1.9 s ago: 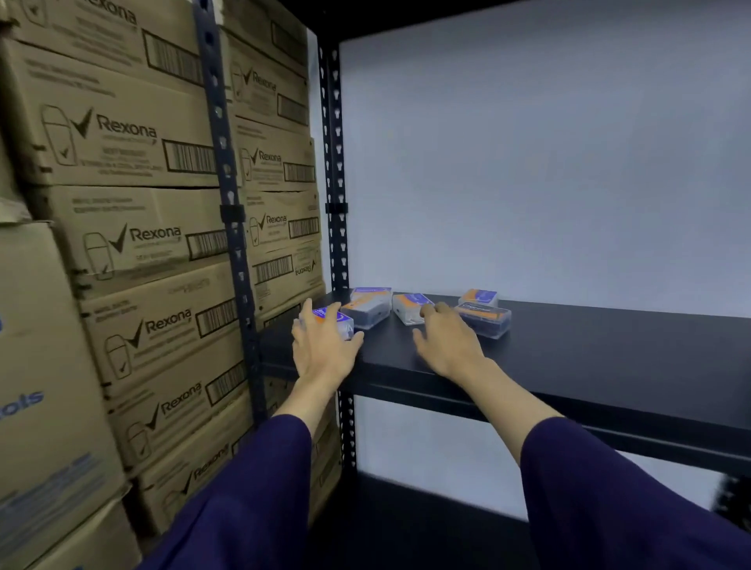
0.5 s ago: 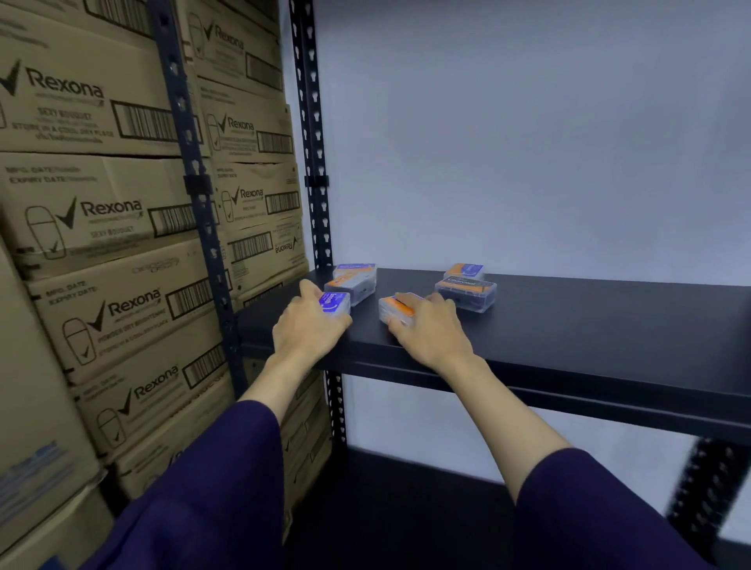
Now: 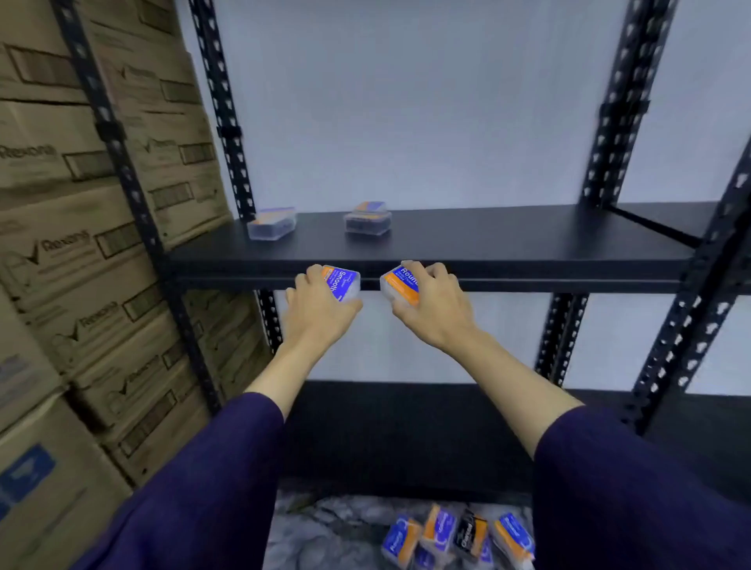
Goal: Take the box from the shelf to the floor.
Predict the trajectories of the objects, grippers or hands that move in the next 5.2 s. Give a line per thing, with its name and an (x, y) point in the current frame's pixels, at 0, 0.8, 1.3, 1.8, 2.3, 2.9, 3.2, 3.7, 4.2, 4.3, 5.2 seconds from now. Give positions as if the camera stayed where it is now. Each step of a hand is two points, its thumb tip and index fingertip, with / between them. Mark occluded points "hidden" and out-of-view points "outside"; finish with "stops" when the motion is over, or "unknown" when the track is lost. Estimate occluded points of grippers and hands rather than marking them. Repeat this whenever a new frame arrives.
purple and orange Smooth floss box: (339, 283) (427, 485) (440, 512) (473, 524) (466, 526) stops
blue and orange Round floss box: (401, 284) (486, 495) (505, 522) (510, 525) (515, 529) stops
black Charcoal floss box with white back label: (270, 227) (270, 227) (270, 227) (270, 227) (270, 227) (270, 227) (270, 227) (270, 227) (270, 227) (270, 227) (315, 235)
left hand: (355, 296)/(322, 274) (442, 504)/(416, 476) (450, 533)/(434, 498) (475, 543)/(463, 499) (457, 495)/(451, 496) (405, 365)/(400, 367) (361, 302)/(359, 308) (301, 237)/(305, 242) (294, 235)/(264, 209) (293, 234)/(260, 212) (316, 228)/(306, 202)
right hand: (391, 294)/(403, 266) (479, 509)/(492, 479) (500, 546)/(506, 503) (514, 550)/(511, 504) (510, 498)/(506, 484) (459, 360)/(459, 356) (414, 291)/(415, 292) (355, 233)/(360, 237) (361, 226)/(376, 205) (359, 224)/(378, 201) (348, 232)/(360, 200)

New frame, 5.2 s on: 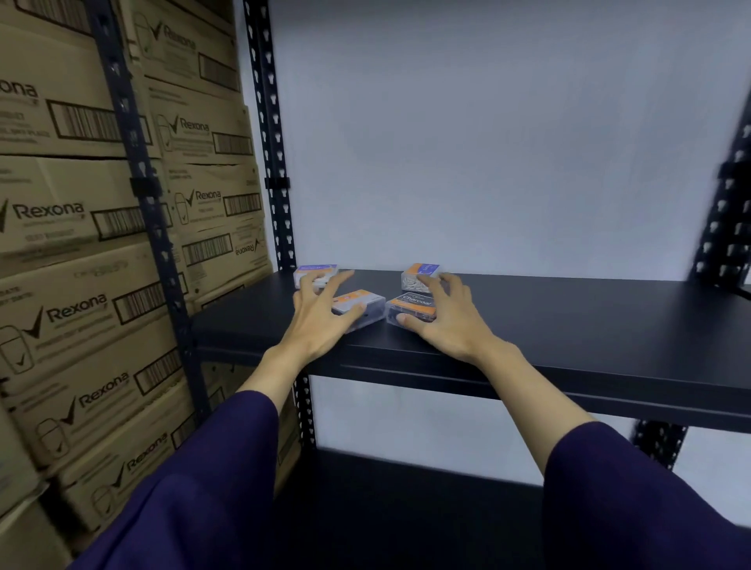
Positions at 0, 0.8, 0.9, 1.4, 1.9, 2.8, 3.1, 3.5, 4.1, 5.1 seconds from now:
black Charcoal floss box with white back label: (358, 309) (422, 384) (445, 429) outside outside outside stops
black and orange Charcoal floss box: (412, 310) (505, 392) (533, 434) outside outside outside stops
purple and orange Smooth floss box: (315, 275) (315, 275) (315, 275) (315, 275) (315, 275) (315, 275) (315, 275) (315, 275) (315, 275) (339, 291)
blue and orange Round floss box: (420, 276) (420, 276) (420, 276) (420, 276) (420, 276) (420, 276) (420, 276) (420, 276) (420, 276) (415, 294)
left hand: (360, 302)/(351, 269) (437, 401)/(408, 346) (457, 450)/(426, 392) outside/(450, 565) outside outside (422, 511)/(421, 501) (366, 361)/(366, 359) (352, 302)/(332, 288) (339, 294)/(339, 283)
right hand: (400, 312)/(416, 271) (494, 419)/(518, 365) (520, 465)/(546, 411) outside outside outside (485, 520)/(483, 516) (432, 373)/(432, 375) (402, 305)/(414, 281) (416, 304)/(417, 306)

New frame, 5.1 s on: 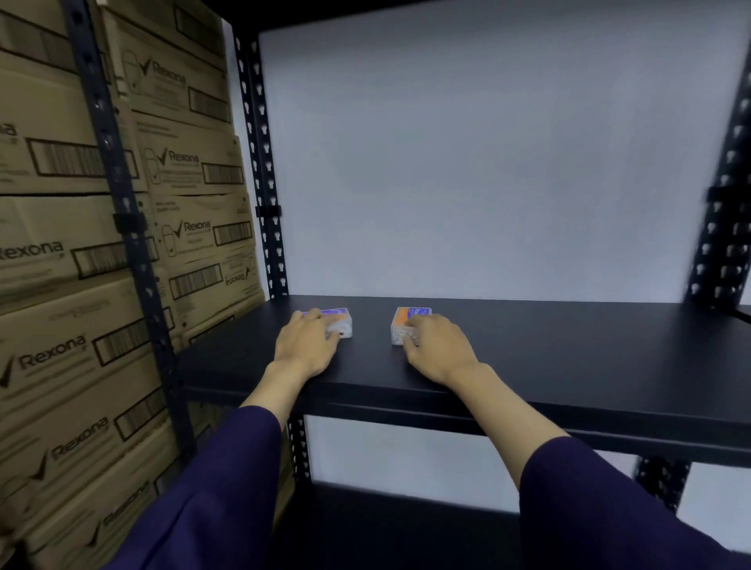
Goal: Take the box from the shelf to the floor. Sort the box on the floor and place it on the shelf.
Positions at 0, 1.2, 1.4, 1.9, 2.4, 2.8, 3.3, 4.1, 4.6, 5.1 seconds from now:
black and orange Charcoal floss box: outside outside outside outside outside outside outside outside (573, 418) (508, 354)
purple and orange Smooth floss box: (333, 322) (392, 377) (433, 432) outside outside outside stops
blue and orange Round floss box: (411, 323) (485, 367) (538, 416) outside outside outside outside outside (663, 368) (665, 350)
left hand: (333, 326)/(333, 314) (400, 393)/(384, 347) (446, 456)/(423, 386) outside outside outside outside outside (610, 463)/(558, 373) (519, 366)/(516, 330)
right hand: (413, 336)/(414, 337) (476, 401)/(468, 350) (536, 472)/(527, 393) outside outside outside outside outside (678, 391)/(694, 348) (677, 379)/(682, 333)

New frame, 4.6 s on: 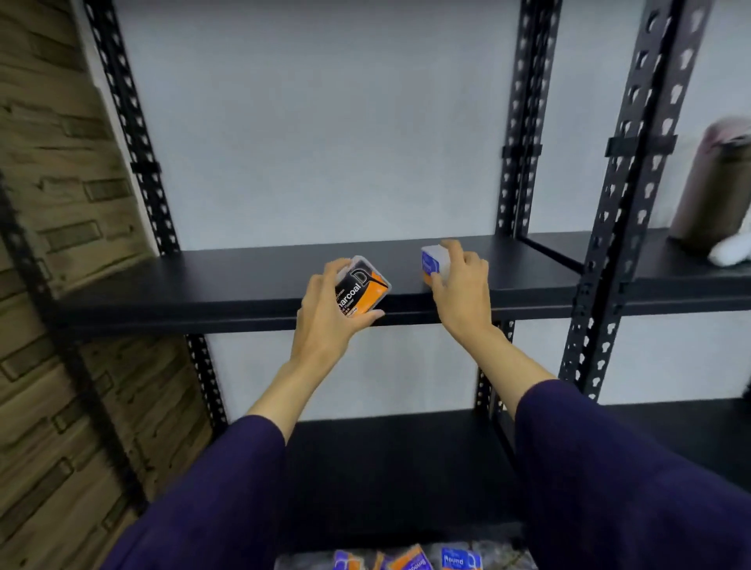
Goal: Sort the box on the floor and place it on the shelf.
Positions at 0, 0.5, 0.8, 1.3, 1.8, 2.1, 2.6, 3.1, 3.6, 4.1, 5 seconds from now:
purple and orange Smooth floss box: (411, 562) (411, 562) (411, 562) (411, 562) (411, 562) (411, 562) (401, 560) (390, 498) (345, 372) (284, 275) (277, 267)
black and orange Charcoal floss box: (360, 288) (344, 266) (343, 261) stops
purple and orange Smooth floss box: (349, 562) (349, 562) (349, 562) (349, 562) (349, 562) (349, 564) (349, 567) (346, 514) (282, 381) (207, 291) (209, 271)
blue and orange Round floss box: (437, 263) (449, 256) (451, 252) (456, 255) stops
left hand: (383, 312)/(352, 262) (351, 273)/(348, 248) (345, 268)/(345, 244) (346, 277)/(339, 263) (384, 433)/(380, 424) (376, 515)/(373, 508) outside/(344, 542) (356, 531)/(330, 489) (297, 398)/(272, 348) (231, 313)/(195, 271) (217, 278)/(205, 252)
right hand: (435, 272)/(444, 245) (449, 271)/(451, 241) (448, 267)/(457, 227) (443, 292)/(448, 278) (432, 435)/(432, 428) (425, 516)/(424, 507) outside/(399, 546) (374, 518)/(387, 477) (326, 379)/(341, 343) (263, 283)/(286, 261) (252, 266)/(287, 257)

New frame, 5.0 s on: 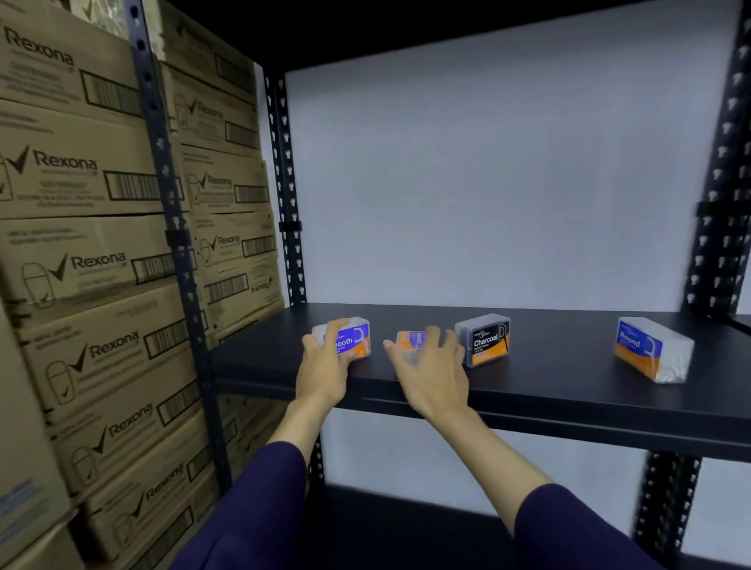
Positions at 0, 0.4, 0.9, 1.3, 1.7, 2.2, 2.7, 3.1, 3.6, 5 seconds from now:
purple and orange Smooth floss box: (417, 344) (392, 326) (377, 330) (362, 321) (370, 321) stops
left hand: (351, 347)/(341, 318) (347, 349)/(339, 316) (347, 347)/(340, 316) (346, 345)/(341, 315) (343, 338)/(337, 301) (397, 345)/(402, 336) (421, 351)/(426, 344) (419, 352)/(426, 346) (431, 357)/(428, 354) outside
right hand: (392, 341)/(425, 331) (391, 349)/(394, 309) (371, 344)/(388, 324) (372, 341)/(391, 311) (386, 357)/(399, 344) (453, 339)/(441, 333) (469, 343)/(479, 306) (573, 339)/(584, 314) (593, 363)/(591, 327) outside

